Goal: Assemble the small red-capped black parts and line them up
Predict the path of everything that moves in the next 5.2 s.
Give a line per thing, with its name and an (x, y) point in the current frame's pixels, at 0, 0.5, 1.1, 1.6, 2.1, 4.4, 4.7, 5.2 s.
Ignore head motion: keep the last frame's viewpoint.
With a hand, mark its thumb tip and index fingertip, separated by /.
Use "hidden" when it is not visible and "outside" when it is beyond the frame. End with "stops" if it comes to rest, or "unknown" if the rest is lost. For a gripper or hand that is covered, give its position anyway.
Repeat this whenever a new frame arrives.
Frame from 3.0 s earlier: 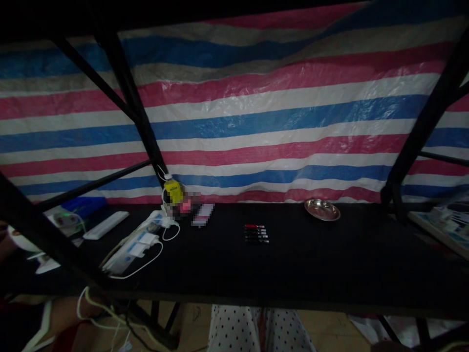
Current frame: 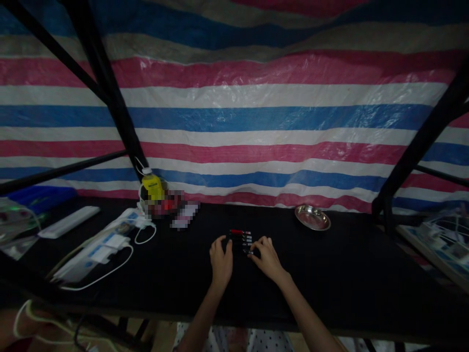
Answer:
black pen: (242, 253) (254, 229) (246, 240) (244, 244) (244, 250) (240, 248) stops
left hand: (229, 241)/(227, 238) (226, 231)/(224, 222) (242, 239)/(245, 233) (240, 246)/(243, 245) (239, 252)/(245, 247) (218, 236)/(221, 236) (219, 236)/(221, 236) (222, 238)/(223, 236)
right hand: (251, 256)/(250, 251) (257, 233)/(256, 233) (251, 239)/(250, 242) (266, 231)/(265, 224) (266, 223)/(263, 220) unknown

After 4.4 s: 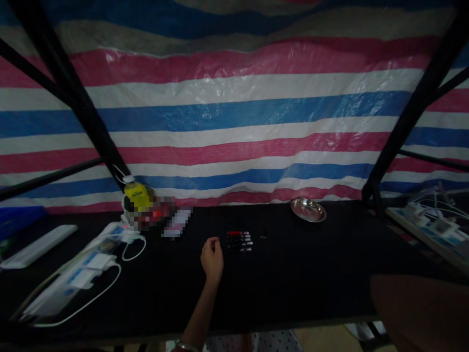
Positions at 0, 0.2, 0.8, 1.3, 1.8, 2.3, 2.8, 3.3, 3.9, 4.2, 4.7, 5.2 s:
black pen: (239, 243) (239, 243) (239, 243) (239, 243) (238, 242) (237, 236) (262, 225) (244, 244) (243, 248) stops
left hand: (215, 240)/(218, 239) (216, 239)/(218, 238) (219, 241)/(220, 239) (221, 241)/(223, 240) (222, 242)/(224, 240) (215, 240)/(217, 237) (226, 239)/(222, 230) (242, 247)/(245, 239) (248, 249)/(244, 248) (250, 252)/(244, 246) (249, 253)/(243, 243) (255, 259)/(244, 252)

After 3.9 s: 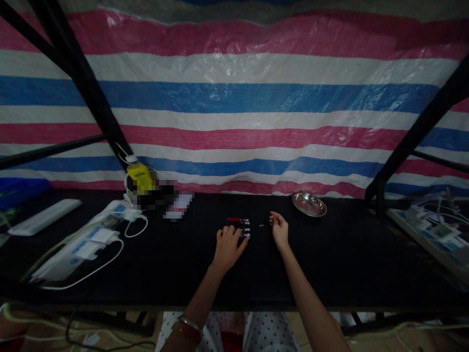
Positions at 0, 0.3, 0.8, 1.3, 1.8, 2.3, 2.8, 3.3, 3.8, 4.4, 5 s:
black pen: (240, 227) (240, 227) (240, 227) (242, 227) (242, 224) (259, 217) (245, 224) (243, 226) (241, 223) (243, 232) (244, 233)
left hand: (247, 237)/(243, 236) (248, 240)/(243, 234) (247, 241)/(242, 232) (253, 247)/(243, 240) (249, 236)/(241, 229) (232, 225)/(226, 214) (240, 230)/(241, 218) (236, 229)/(241, 221) (237, 227)/(240, 220) (237, 234)/(243, 228) (236, 233)/(241, 230)
right hand: (273, 215)/(270, 212) (267, 220)/(263, 215) (268, 220)/(264, 214) (254, 228)/(249, 224) (250, 227)/(248, 225) (262, 218)/(261, 217) (252, 227)/(251, 227) (251, 230)/(249, 229) (271, 215)/(268, 214) (266, 221)/(261, 217) (261, 224)/(256, 222)

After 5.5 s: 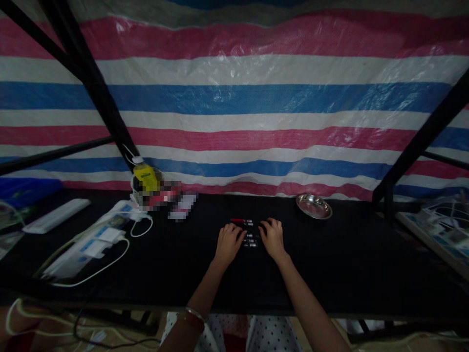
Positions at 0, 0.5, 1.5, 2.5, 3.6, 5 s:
left hand: (245, 232)/(244, 233) (243, 232)/(243, 232) (243, 232)/(245, 232) (243, 232)/(244, 231) (233, 225)/(229, 214) (240, 230)/(241, 220)
right hand: (261, 227)/(260, 222) (257, 228)/(257, 221) (257, 240)/(254, 231) (260, 232)/(257, 221) (259, 223)/(257, 220) (254, 231)/(252, 228)

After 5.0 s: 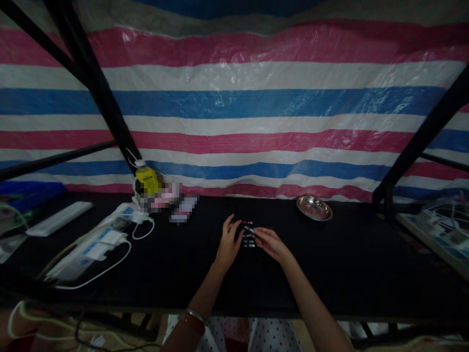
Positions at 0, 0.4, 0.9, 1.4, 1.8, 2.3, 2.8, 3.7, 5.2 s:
red pen: (244, 222) (244, 222) (244, 222) (244, 222) (244, 222) (244, 222) (247, 222) (244, 224) (256, 214)
left hand: (241, 231)/(242, 222) (239, 230)/(242, 224) (238, 232)/(239, 227) (242, 230)/(241, 231) (244, 227)/(245, 228) (246, 225)/(245, 225) (242, 224)/(242, 224) stops
right hand: (255, 233)/(253, 230) (266, 224)/(264, 218) (267, 230)/(259, 226) (265, 227)/(267, 222) (263, 224)/(268, 217) (259, 218)/(259, 215) (257, 223)/(256, 222) (254, 221)/(253, 222) (264, 213)/(264, 214)

